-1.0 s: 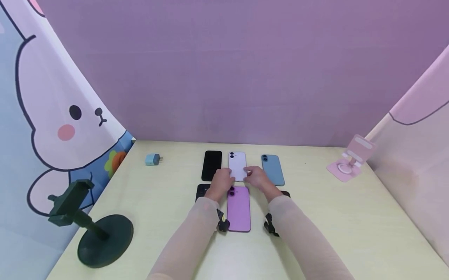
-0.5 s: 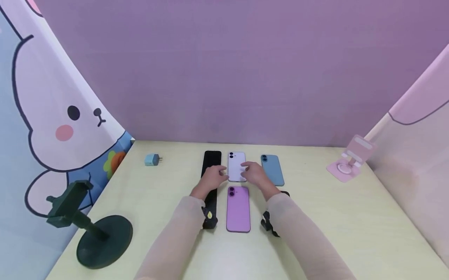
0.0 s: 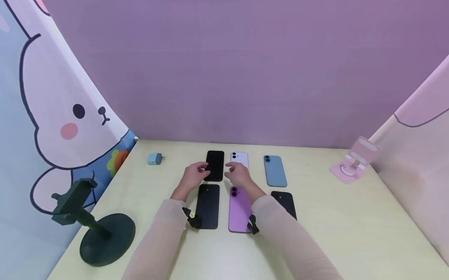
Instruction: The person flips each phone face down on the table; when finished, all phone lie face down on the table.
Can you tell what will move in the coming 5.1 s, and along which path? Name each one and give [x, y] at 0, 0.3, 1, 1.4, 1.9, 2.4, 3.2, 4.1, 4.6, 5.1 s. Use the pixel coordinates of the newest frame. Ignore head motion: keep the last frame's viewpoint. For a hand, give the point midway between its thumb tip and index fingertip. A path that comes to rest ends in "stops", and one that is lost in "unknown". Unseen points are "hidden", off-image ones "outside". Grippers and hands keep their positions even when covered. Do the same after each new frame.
right hand: [224, 170] [220, 172] [219, 174] [219, 174] [219, 171] [218, 166] [217, 164] [212, 171] [214, 173] [214, 174]

